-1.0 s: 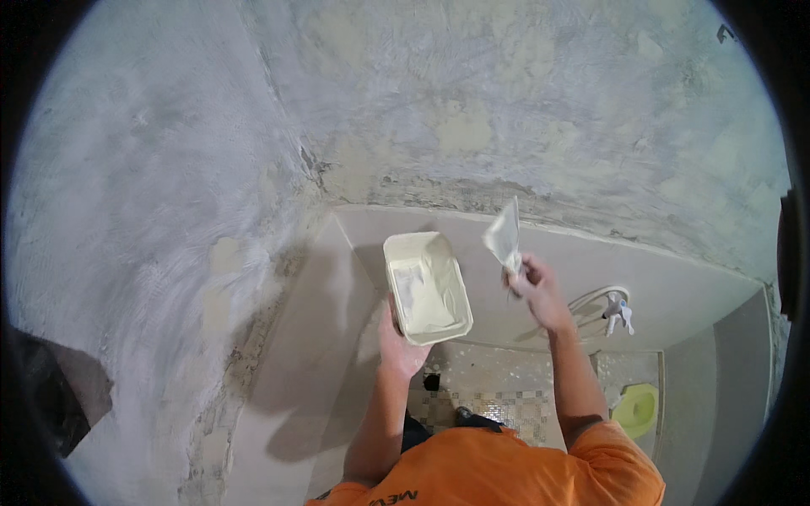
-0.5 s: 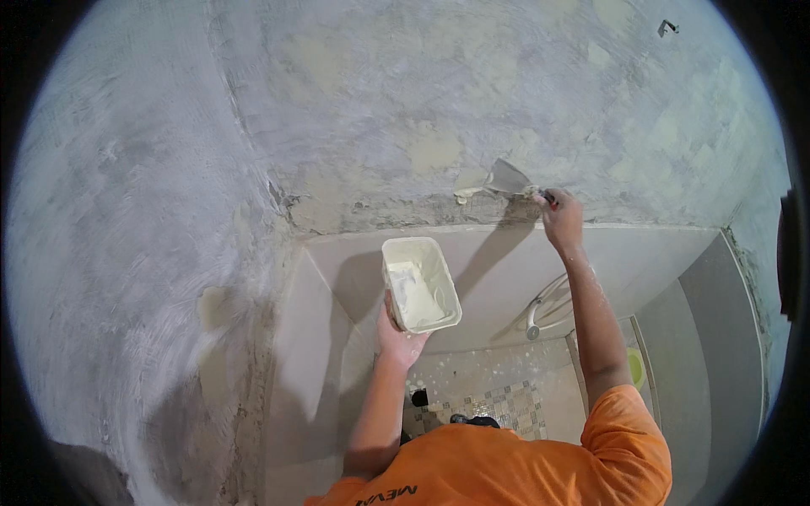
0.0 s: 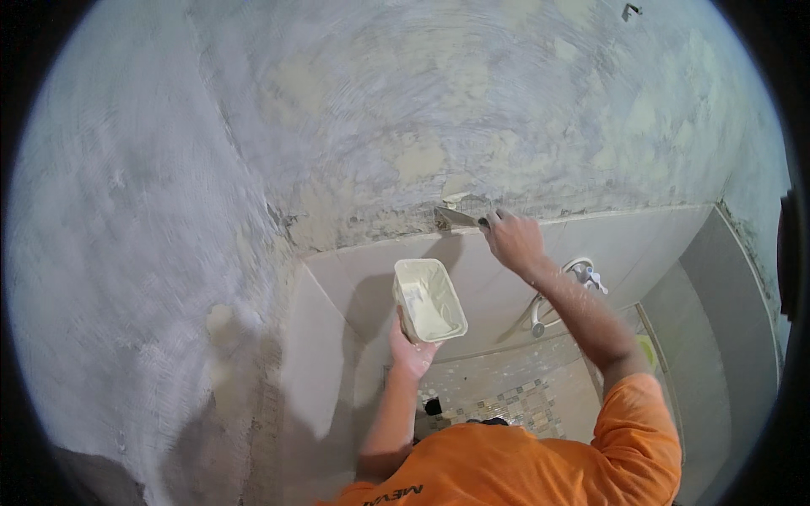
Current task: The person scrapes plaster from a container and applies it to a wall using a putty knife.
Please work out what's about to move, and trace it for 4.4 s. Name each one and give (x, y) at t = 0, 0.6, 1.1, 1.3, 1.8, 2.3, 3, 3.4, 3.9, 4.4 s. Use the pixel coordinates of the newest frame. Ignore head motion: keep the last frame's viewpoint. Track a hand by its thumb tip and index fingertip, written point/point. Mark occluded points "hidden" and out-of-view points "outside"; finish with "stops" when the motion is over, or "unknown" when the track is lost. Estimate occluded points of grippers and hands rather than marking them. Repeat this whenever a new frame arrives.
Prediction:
cream plastic plaster container: (429, 300) (415, 309) (410, 312) (406, 311) (397, 314) (369, 338) (357, 352) (380, 340) (384, 368) (388, 371)
metal putty knife: (467, 220) (507, 137) (499, 186) (512, 165) (510, 218) (495, 226) (406, 232) (495, 224) (407, 247) (501, 228)
left hand: (400, 308)/(421, 294) (387, 319)/(406, 304) (379, 322)/(399, 307) (377, 322)/(397, 306) (370, 328)/(388, 309) (341, 352)/(358, 332) (331, 369)/(345, 349) (354, 356)/(370, 336) (359, 386)/(372, 365) (362, 391)/(376, 372)
right hand: (487, 230)/(493, 226) (540, 142)/(542, 145) (528, 190)/(535, 189) (536, 179)/(549, 182) (524, 232)/(539, 246) (491, 244)/(483, 266) (425, 248)/(437, 250) (507, 233)/(527, 246) (430, 262)/(434, 258) (517, 243)/(522, 242)

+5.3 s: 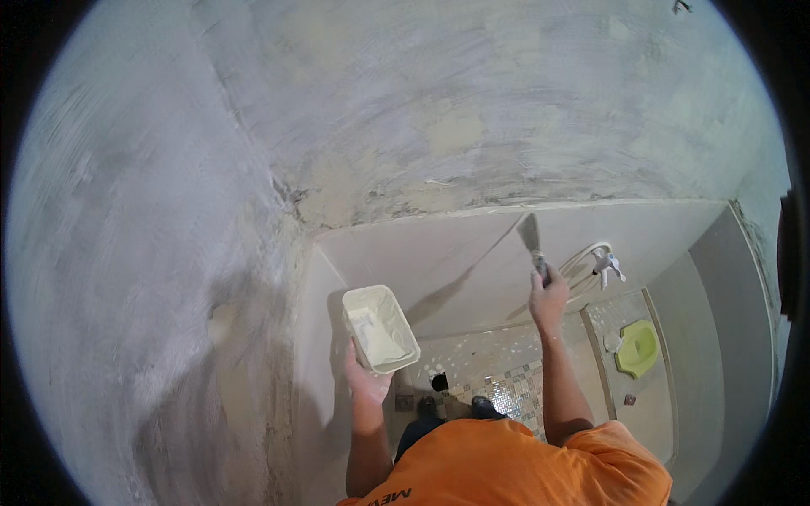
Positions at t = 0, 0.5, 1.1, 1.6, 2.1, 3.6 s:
cream plastic plaster container: (380, 329) (410, 302) (436, 285) (410, 299) (403, 310) (369, 330)
metal putty knife: (533, 242) (532, 225) (556, 205) (527, 216) (608, 219) (417, 231)
left hand: (352, 340)/(371, 323) (378, 308)/(399, 295) (410, 293)/(427, 276) (384, 311)/(400, 292) (377, 322)/(392, 303) (341, 345)/(354, 324)
right hand: (536, 273)/(542, 265) (543, 249)/(548, 243) (574, 218)/(583, 225) (555, 234)/(562, 239) (611, 244)/(611, 257) (444, 247)/(452, 242)

